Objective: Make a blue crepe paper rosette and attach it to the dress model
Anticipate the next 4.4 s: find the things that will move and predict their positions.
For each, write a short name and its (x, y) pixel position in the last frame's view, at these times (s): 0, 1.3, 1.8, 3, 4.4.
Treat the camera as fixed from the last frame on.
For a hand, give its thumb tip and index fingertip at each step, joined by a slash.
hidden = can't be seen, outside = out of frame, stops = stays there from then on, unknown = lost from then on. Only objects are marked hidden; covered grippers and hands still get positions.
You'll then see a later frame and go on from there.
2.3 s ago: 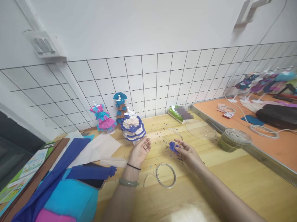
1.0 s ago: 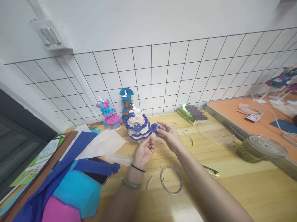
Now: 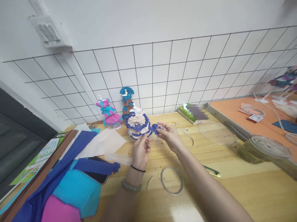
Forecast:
blue crepe paper rosette: (155, 129) (155, 130) (154, 130) (154, 131) (147, 128)
right hand: (158, 130)/(158, 123) (157, 130)/(158, 125) (157, 130)/(157, 125) (157, 131)/(158, 127) (150, 132)/(153, 124)

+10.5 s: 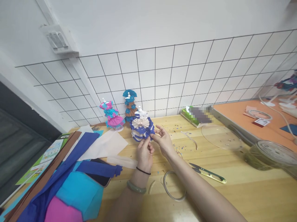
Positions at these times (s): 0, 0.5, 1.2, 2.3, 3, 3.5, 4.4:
left hand: (150, 138)/(149, 140) (150, 138)/(148, 141) (149, 137)/(148, 140) (150, 138)/(147, 142) (151, 140)/(151, 145) (159, 145)/(159, 155) (156, 193)/(154, 188)
right hand: (152, 135)/(156, 126) (152, 133)/(156, 126) (152, 134)/(156, 125) (156, 130)/(156, 128) (172, 132)/(173, 127) (216, 180)/(211, 176) (205, 177)/(200, 167)

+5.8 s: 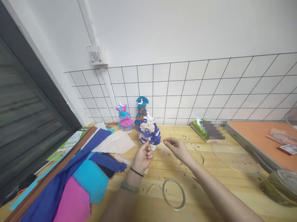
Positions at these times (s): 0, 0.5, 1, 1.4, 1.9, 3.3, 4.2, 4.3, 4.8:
blue crepe paper rosette: (155, 139) (155, 139) (156, 140) (155, 139) (156, 139) (158, 135) (163, 141) stops
dress model with blue and cream ruffles: (149, 131) (149, 131) (149, 131) (148, 131) (151, 132) (150, 130) (154, 136) stops
left hand: (149, 142)/(150, 145) (150, 143)/(150, 144) (149, 146)/(151, 146) (133, 136)/(132, 137) (150, 113)/(148, 113) (147, 112)/(144, 114) (151, 114)/(149, 115) (152, 114)/(151, 116) (154, 117)/(155, 112)
right hand: (164, 143)/(164, 145) (159, 135)/(158, 134) (157, 135)/(157, 134) (158, 135)/(158, 134) (178, 149)/(178, 145) (215, 191)/(207, 183) (177, 148)/(174, 145) (176, 140)/(172, 137) (173, 145)/(172, 146)

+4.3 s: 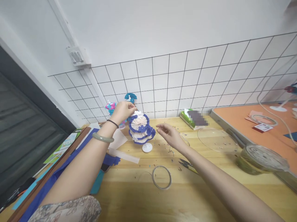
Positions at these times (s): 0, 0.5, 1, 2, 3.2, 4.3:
left hand: (137, 109)/(136, 111) (139, 111)/(139, 107) (136, 124)/(136, 120) (149, 138)/(148, 136) (146, 137)/(147, 137) (145, 149)/(144, 148)
right hand: (159, 131)/(157, 129) (158, 136)/(158, 136) (156, 135)/(155, 134) (153, 137)/(153, 136) (152, 135)/(153, 135) (154, 136)/(154, 134)

